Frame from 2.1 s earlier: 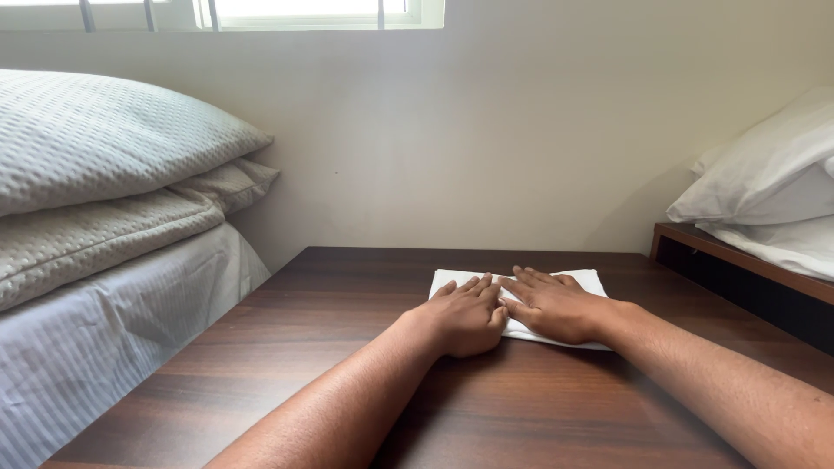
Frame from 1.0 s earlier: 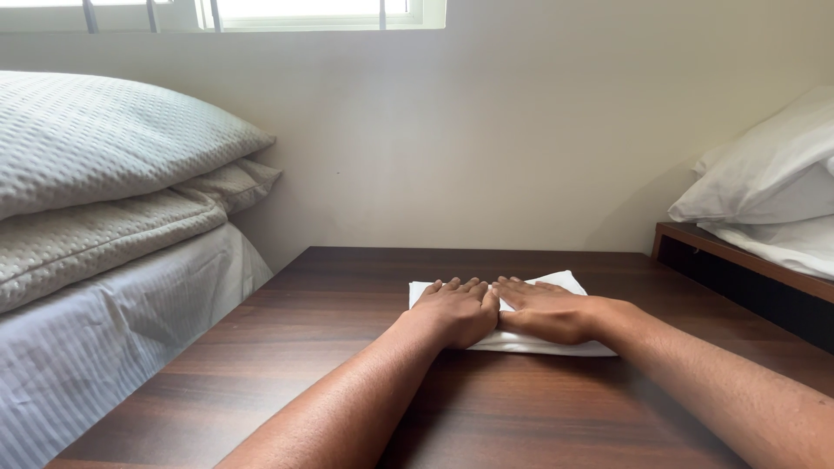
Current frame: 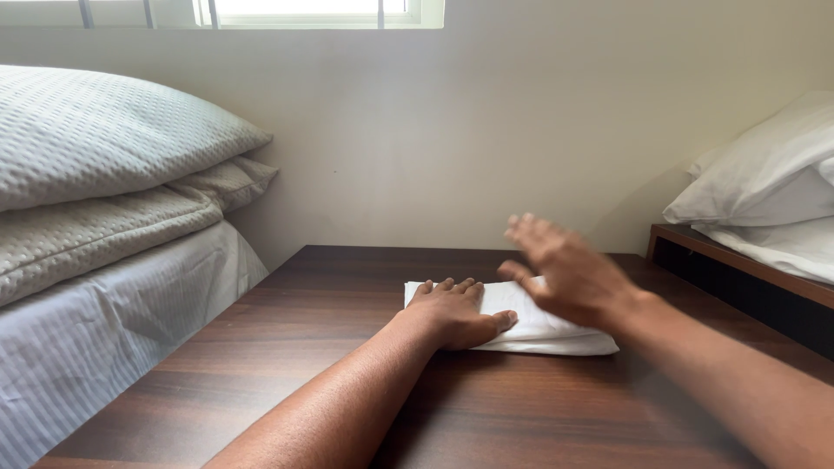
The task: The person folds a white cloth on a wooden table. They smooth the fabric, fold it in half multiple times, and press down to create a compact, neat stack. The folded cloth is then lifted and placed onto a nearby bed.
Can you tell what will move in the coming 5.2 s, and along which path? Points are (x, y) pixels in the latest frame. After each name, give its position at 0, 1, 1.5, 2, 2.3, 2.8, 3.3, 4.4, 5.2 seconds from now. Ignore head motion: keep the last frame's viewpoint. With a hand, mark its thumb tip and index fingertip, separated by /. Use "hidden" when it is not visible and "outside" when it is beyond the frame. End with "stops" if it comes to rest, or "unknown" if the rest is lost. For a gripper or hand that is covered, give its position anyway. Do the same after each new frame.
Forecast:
white folded cloth: (519, 317) (511, 317) (506, 317) (507, 317) (506, 318) (494, 312) (474, 316) (483, 288) (519, 285)
left hand: (511, 318)/(479, 283) (502, 306)/(466, 284) (450, 291)/(407, 294) (448, 295)/(410, 275) (433, 289)/(417, 277) (418, 292)/(419, 289) (425, 298)/(400, 291) (475, 268)/(464, 262) (494, 314)/(474, 238)
right hand: (512, 266)/(518, 232) (525, 300)/(550, 280) (525, 300)/(556, 279) (521, 300)/(558, 278) (522, 301)/(558, 279) (506, 308)/(522, 268) (469, 323)/(490, 263) (442, 332)/(465, 305) (495, 339)/(488, 303)

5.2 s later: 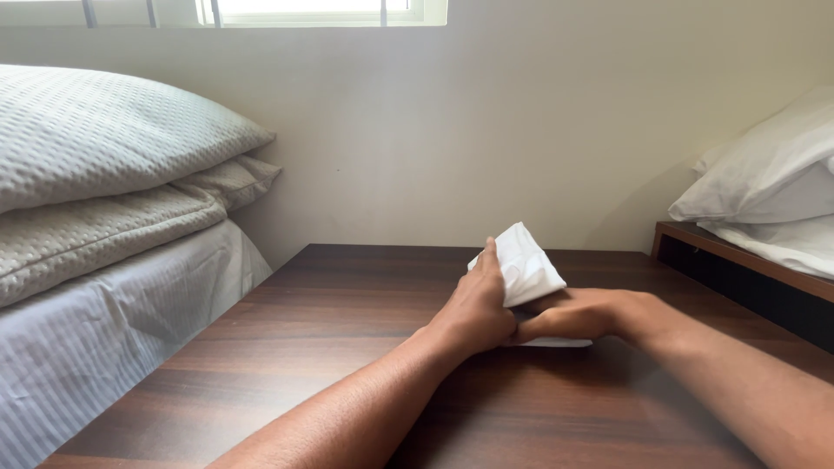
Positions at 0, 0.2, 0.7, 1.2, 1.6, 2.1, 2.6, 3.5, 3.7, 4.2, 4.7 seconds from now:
white folded cloth: (525, 284) (529, 290) (536, 296) (539, 299) (541, 303) (538, 313) (525, 298) (533, 310) (531, 312) (533, 308) (530, 290)
left hand: (500, 314)/(479, 237) (491, 314)/(487, 246) (500, 315)/(520, 262) (510, 327)/(525, 264) (560, 344)/(536, 282) (576, 354)/(534, 310) (551, 344)/(551, 338) (564, 315)/(585, 314) (494, 271)/(491, 274) (520, 315)/(485, 303) (502, 300)/(490, 281)
right hand: (500, 339)/(493, 302) (526, 300)/(516, 272) (527, 314)/(515, 300) (548, 302)/(537, 291) (539, 246)/(543, 222) (523, 281)/(520, 274) (535, 257)/(530, 270) (525, 311)/(525, 311) (518, 280)/(521, 271) (514, 284)/(528, 271) (542, 286)/(537, 278)

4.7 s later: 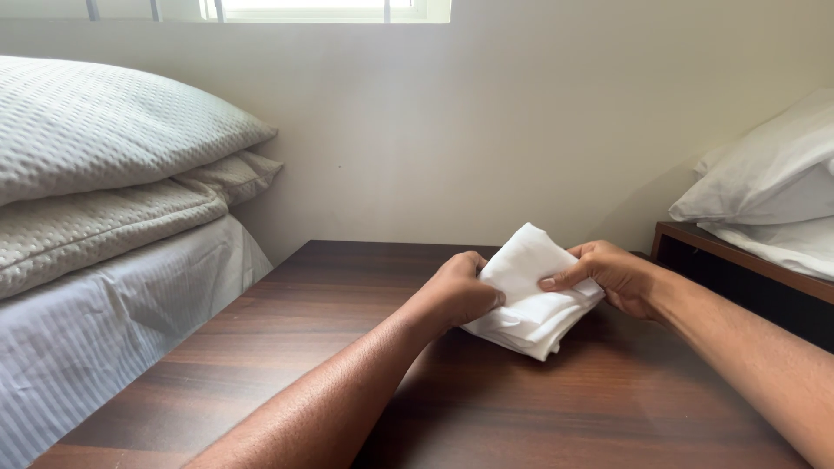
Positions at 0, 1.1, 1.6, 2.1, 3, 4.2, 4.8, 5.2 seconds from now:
white folded cloth: (532, 290) (527, 305) (518, 294) (521, 304) (523, 270) (498, 267) (435, 261) (292, 256)
left hand: (504, 300)/(492, 281) (509, 282)/(508, 259) (546, 326)/(528, 319) (504, 301)/(472, 301) (486, 283)/(476, 269) (460, 277)/(467, 285) (394, 274)/(406, 282) (238, 268)/(245, 278)
right hand: (545, 286)/(539, 278) (524, 276)/(526, 286) (542, 287)/(542, 275) (537, 299)/(550, 277) (540, 271)/(536, 252) (522, 269)/(508, 274) (460, 257)/(451, 262) (317, 247)/(314, 258)

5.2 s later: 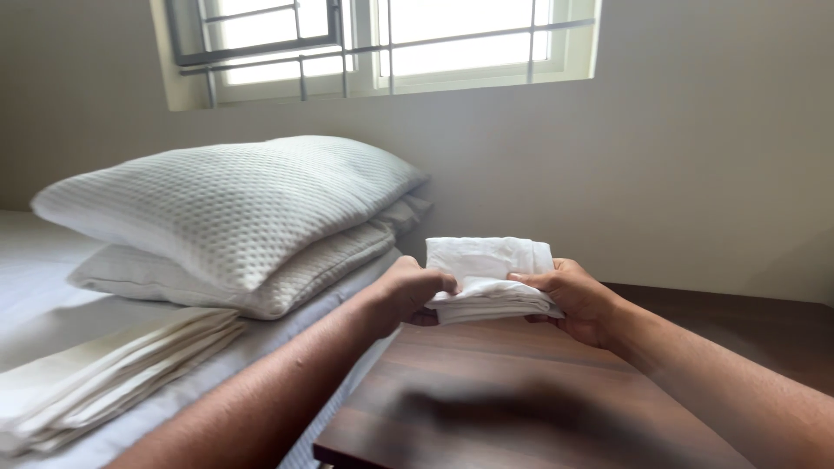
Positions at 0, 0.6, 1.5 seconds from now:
white folded cloth: (490, 280) (369, 283) (119, 303)
left hand: (456, 286)/(453, 294) (314, 242)/(320, 265) (106, 270)/(119, 282)
right hand: (511, 275)/(503, 282) (403, 273)/(389, 278) (197, 285)/(166, 306)

